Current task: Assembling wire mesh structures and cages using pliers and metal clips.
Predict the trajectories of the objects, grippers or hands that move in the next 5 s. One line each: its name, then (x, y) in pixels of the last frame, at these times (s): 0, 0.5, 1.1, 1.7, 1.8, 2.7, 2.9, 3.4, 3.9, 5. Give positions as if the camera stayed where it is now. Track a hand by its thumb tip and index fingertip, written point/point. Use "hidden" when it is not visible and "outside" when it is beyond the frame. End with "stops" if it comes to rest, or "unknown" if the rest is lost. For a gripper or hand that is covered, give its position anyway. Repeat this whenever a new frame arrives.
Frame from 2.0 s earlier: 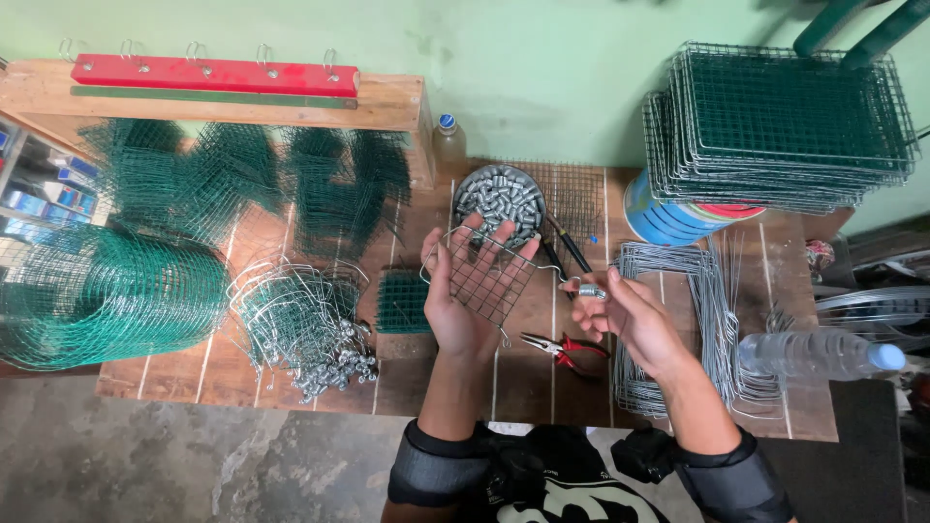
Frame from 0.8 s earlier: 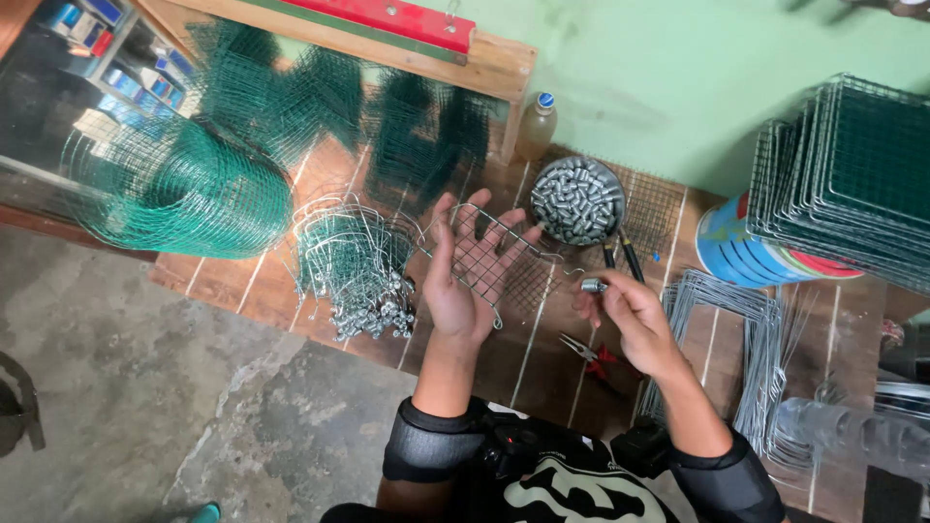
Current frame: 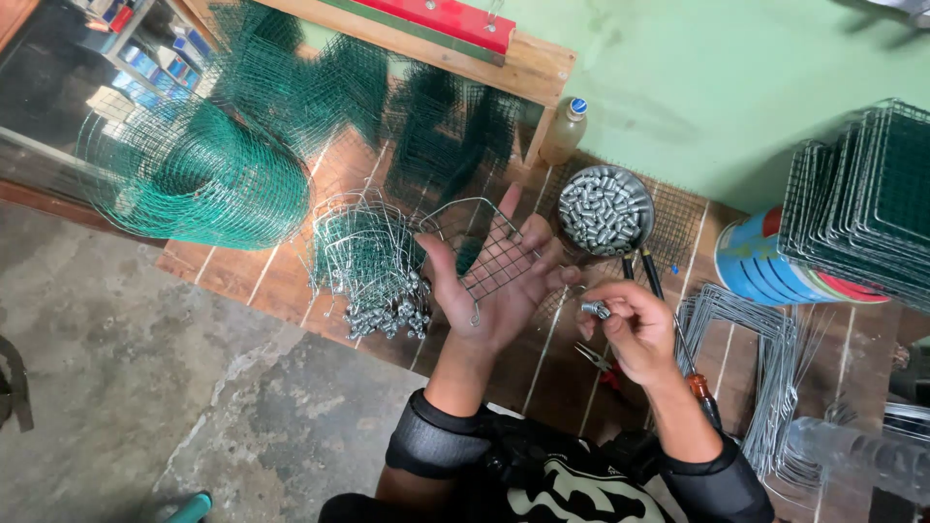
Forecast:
wire-framed mesh panel with metal weight: (484, 257) (489, 254) (484, 246) (478, 229) (475, 231) (373, 254) (373, 246) (379, 254) (381, 258) (363, 241)
left hand: (412, 237)/(515, 184) (412, 247)/(523, 182) (415, 250)/(510, 174) (487, 235)/(483, 189) (484, 240)/(480, 189) (375, 261)/(352, 229) (368, 277)/(350, 247) (357, 257)/(337, 228) (359, 273)/(338, 236) (319, 252)/(318, 236)
right hand: (611, 322)/(589, 298) (618, 314)/(591, 298) (629, 301)/(599, 269) (572, 269)/(552, 269) (556, 270)/(542, 278) (427, 289)/(425, 296) (420, 277)/(421, 284) (409, 277)/(407, 271) (416, 268)/(411, 264) (425, 260)/(415, 263)

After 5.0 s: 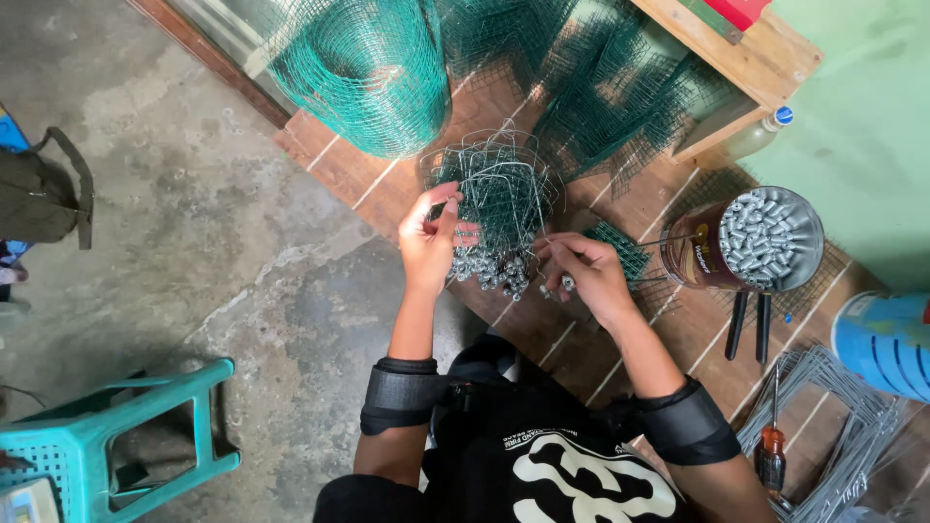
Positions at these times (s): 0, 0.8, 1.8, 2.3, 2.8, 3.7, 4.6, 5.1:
wire-framed mesh panel with metal weight: (498, 208) (503, 216) (502, 203) (501, 200) (497, 200) (492, 192) (505, 187) (518, 183)
left hand: (454, 203)/(456, 186) (484, 212)/(473, 187) (479, 200)/(463, 177) (483, 202)/(466, 177) (475, 201)/(456, 181) (460, 193)/(443, 184) (491, 196)/(488, 150) (501, 197)/(508, 152)
right hand: (554, 250)/(540, 249) (549, 258)/(539, 264) (563, 271)/(564, 240) (563, 254)/(561, 250) (576, 242)/(562, 240) (561, 261)/(562, 233) (581, 259)/(588, 246) (571, 266)/(600, 237)

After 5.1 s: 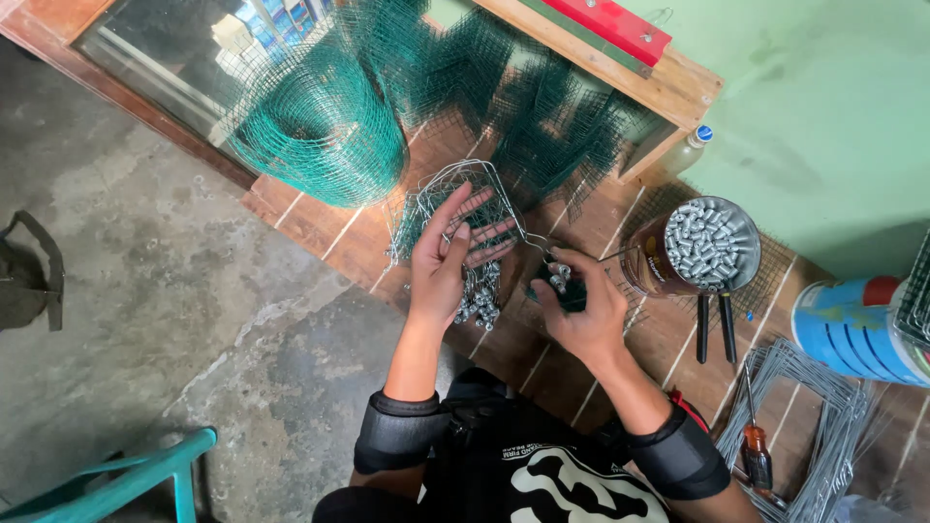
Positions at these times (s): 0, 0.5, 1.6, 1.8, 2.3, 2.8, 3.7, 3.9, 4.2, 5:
wire-framed mesh panel with metal weight: (480, 212) (483, 217) (454, 226) (456, 229) (447, 236) (452, 238) (458, 241) (458, 242) hidden hidden
left hand: (465, 226)/(466, 185) (477, 241)/(470, 195) (449, 244)/(429, 201) (438, 242)/(439, 213) (414, 244)/(431, 225) (425, 245)/(441, 229) (435, 241)/(423, 222) (432, 259)/(415, 237) (438, 273)/(423, 242) (643, 435)/(657, 425)
right hand: (538, 283)/(560, 254) (547, 263)/(553, 254) (519, 302)/(520, 253) (524, 285)/(511, 274) (520, 288)/(509, 277) (518, 284)/(516, 287) (488, 275)/(483, 268) (494, 275)/(500, 245) (493, 289)/(495, 256) (756, 484)/(752, 470)

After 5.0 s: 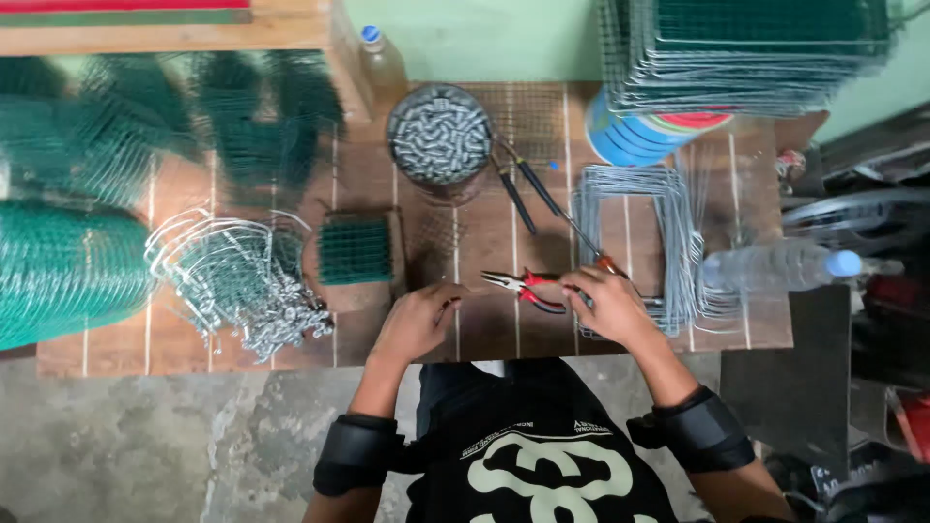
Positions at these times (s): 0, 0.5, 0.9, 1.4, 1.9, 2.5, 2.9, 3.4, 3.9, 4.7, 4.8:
orange and black screwdriver: (604, 263) (604, 263) (599, 279) (638, 300) (651, 309) (668, 305) (688, 314) (720, 333) stops
left hand: (456, 305)/(463, 290) (561, 288)/(575, 273) (578, 284)/(608, 263) (556, 287)/(584, 266) (550, 294)/(575, 268) (566, 298)/(593, 272) (590, 307)/(617, 284) (592, 310)/(620, 292) (597, 307)/(615, 294) (592, 312)/(612, 294) (591, 314)/(610, 296)
right hand: (568, 294)/(561, 285) (640, 321)/(651, 291) (599, 306)/(617, 275) (628, 331)/(649, 303) (624, 341)/(634, 308) (614, 334)/(631, 302) (621, 347)/(642, 318) (663, 340)/(677, 319) (661, 344)/(667, 330) (680, 343)/(686, 339) (681, 343)/(686, 341)

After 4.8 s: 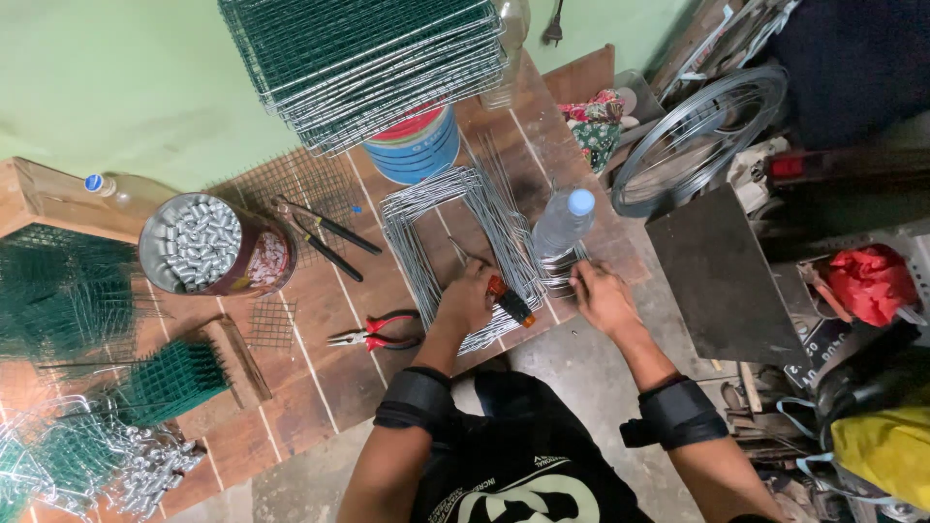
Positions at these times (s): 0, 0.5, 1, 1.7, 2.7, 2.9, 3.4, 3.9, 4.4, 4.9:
U-shaped bent wire: hidden (577, 285) (585, 245) (551, 162) (612, 318) (611, 288) (574, 290) hidden hidden hidden
left hand: (490, 299)/(496, 274) (492, 287)/(505, 253) (539, 258)/(554, 237) (504, 232)/(503, 222) (544, 262)/(571, 255) (532, 259)/(559, 250) (524, 267)/(526, 250) (538, 301)/(557, 283) (545, 298)/(563, 285) (552, 292)/(561, 285)
right hand: (574, 279)/(578, 275) (569, 296)/(578, 290) (612, 272)/(621, 263) (575, 260)/(570, 239) (625, 235)/(627, 230) (615, 231)/(613, 212) (585, 295)/(594, 284) (588, 288)/(582, 280) (582, 284)/(586, 269) (587, 286)/(585, 277)

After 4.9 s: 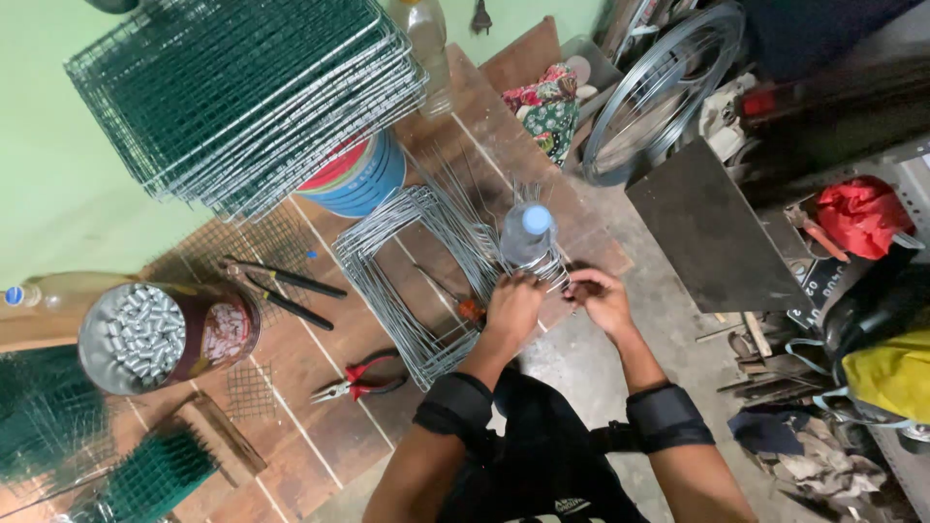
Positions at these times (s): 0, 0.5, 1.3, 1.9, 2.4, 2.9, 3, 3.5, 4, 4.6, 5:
U-shaped bent wire: hidden (557, 279) (555, 288) (587, 311) (667, 350) (712, 327) (716, 327) (516, 349) (389, 275) (381, 277) (377, 290)
left hand: (533, 298)/(542, 289) (530, 294)/(540, 280) (529, 308)/(541, 286) (532, 305)/(537, 294) (565, 320)/(573, 296) (626, 369)/(643, 356) (618, 361)/(646, 357) (493, 398)/(521, 397) (379, 389)/(384, 359) (367, 385)/(368, 357) (357, 387)/(352, 331)
right hand: (570, 282)/(566, 273) (557, 294)/(560, 279) (561, 292)/(577, 279) (602, 309)/(600, 297) (687, 330)/(678, 323) (736, 360)/(729, 351) (741, 358)/(734, 350) (549, 344)/(562, 312) (472, 365)/(453, 328) (465, 361)/(448, 337) (466, 358)/(447, 341)

